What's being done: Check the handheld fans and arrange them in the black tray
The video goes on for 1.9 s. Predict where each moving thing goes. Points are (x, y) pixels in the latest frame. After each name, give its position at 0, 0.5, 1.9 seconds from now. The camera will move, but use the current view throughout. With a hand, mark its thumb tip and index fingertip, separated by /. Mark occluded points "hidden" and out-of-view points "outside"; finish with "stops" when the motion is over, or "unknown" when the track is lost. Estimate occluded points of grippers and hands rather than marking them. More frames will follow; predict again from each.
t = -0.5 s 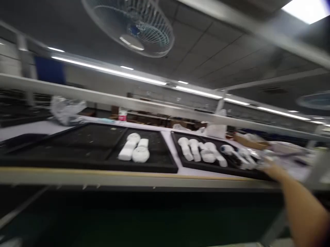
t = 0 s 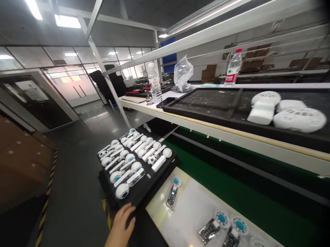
white handheld fan with blue center and clear handle: (173, 192) (173, 192) (146, 199)
left hand: (134, 214)/(136, 209) (134, 181)/(135, 174) (149, 171)/(149, 187)

